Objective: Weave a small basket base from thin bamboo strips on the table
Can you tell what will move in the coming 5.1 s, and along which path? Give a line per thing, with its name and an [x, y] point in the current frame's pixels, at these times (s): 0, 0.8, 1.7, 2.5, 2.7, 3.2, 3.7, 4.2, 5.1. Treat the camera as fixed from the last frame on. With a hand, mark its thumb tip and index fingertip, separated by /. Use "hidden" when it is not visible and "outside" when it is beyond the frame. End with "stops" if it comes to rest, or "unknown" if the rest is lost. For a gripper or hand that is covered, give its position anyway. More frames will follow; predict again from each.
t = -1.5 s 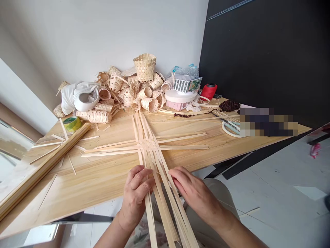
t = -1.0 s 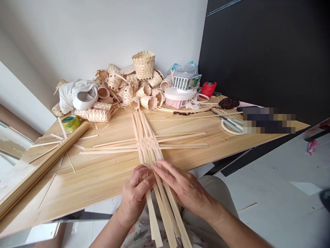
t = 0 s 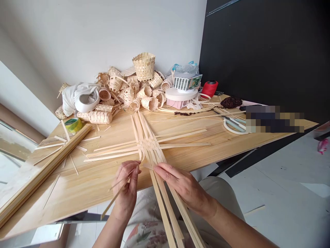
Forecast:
woven bamboo strip base: [151, 152] [149, 154] [148, 154] [146, 154] [146, 154] stops
thin bamboo strip: [199, 192] [200, 193] [221, 203] [223, 182] [224, 181] [217, 167] [217, 166] [203, 165] [185, 158]
left hand: [137, 169]/[141, 167] [142, 182]/[146, 177] [144, 186]/[148, 180] [141, 189]/[149, 182] [140, 190]/[148, 180] [139, 193]/[146, 180] [135, 178]/[136, 151] [135, 176]/[137, 149] [138, 168]/[138, 149]
right hand: [166, 176]/[153, 168] [168, 178]/[153, 171] [169, 175]/[156, 177] [168, 173]/[170, 175] [174, 174]/[172, 179] [167, 169]/[163, 173] [185, 167]/[182, 170] [165, 165]/[165, 172] [160, 158]/[160, 165]

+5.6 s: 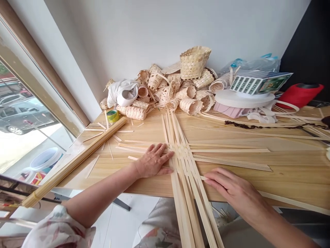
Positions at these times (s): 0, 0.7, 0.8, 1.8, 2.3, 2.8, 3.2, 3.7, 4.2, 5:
thin bamboo strip: [206, 179] [200, 175] [200, 174] [187, 172] [186, 171] [189, 172] [189, 172] [187, 168] [186, 165] [184, 164]
left hand: [173, 173]/[173, 153] [171, 171]/[172, 152] [171, 171]/[173, 152] [174, 184]/[179, 154] [175, 184]/[181, 159] [184, 182]/[182, 160] [180, 170]/[182, 161] [175, 167]/[181, 158] [175, 165]/[181, 158] [175, 165]/[181, 155]
right hand: [207, 176]/[204, 182] [203, 172]/[201, 180] [204, 173]/[204, 180] [203, 187]/[195, 174] [204, 187]/[189, 174] [193, 176]/[191, 175] [194, 173]/[189, 169] [197, 169]/[194, 165] [199, 164]/[196, 164] [199, 163]/[192, 160]

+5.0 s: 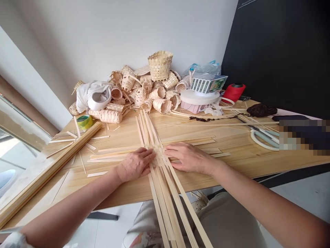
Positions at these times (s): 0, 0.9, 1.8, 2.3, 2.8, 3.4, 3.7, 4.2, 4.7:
woven bamboo strip base: [157, 156] [159, 153] [159, 148] [158, 140] stops
thin bamboo strip: [159, 163] [160, 159] [160, 153] [159, 145] stops
left hand: [150, 167]/[155, 155] [151, 161]/[156, 153] [151, 154]/[156, 147] [150, 147]/[155, 138] [150, 146]/[156, 138] [151, 147]/[155, 138] [151, 146]/[155, 138] stops
right hand: [171, 160]/[165, 158] [170, 157]/[166, 153] [170, 151]/[166, 149] [168, 144]/[162, 138] [168, 143]/[164, 140] [167, 142]/[162, 139] [166, 140]/[161, 138] stops

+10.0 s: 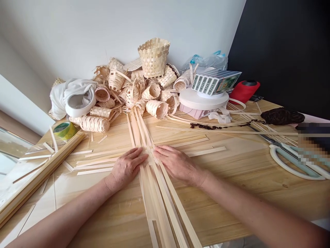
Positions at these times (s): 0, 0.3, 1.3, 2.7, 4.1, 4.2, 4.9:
left hand: [140, 162]/[146, 155] [142, 166]/[147, 155] [146, 164]/[148, 154] [141, 163]/[147, 156] [147, 211]/[149, 181] [149, 214]/[148, 180] [145, 178]/[139, 153]
right hand: [158, 160]/[152, 155] [159, 160]/[153, 157] [156, 162]/[153, 157] [156, 161]/[153, 157] [157, 209]/[148, 175] [157, 207]/[148, 176] [163, 167]/[156, 156]

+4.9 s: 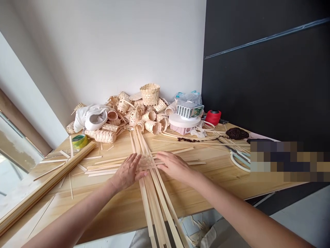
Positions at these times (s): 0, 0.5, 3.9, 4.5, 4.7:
woven bamboo strip base: [147, 165] [147, 165] [147, 165] [147, 179] [146, 180]
thin bamboo strip: [219, 144] [219, 144] [186, 181] [151, 187] [148, 188]
left hand: [145, 174]/[141, 156] [149, 175]/[141, 157] outside [131, 163]/[133, 164] [133, 160]/[134, 163]
right hand: [158, 165]/[153, 158] [149, 155]/[150, 155] [203, 214]/[204, 226] [168, 226]/[167, 210] [166, 233]/[162, 209]

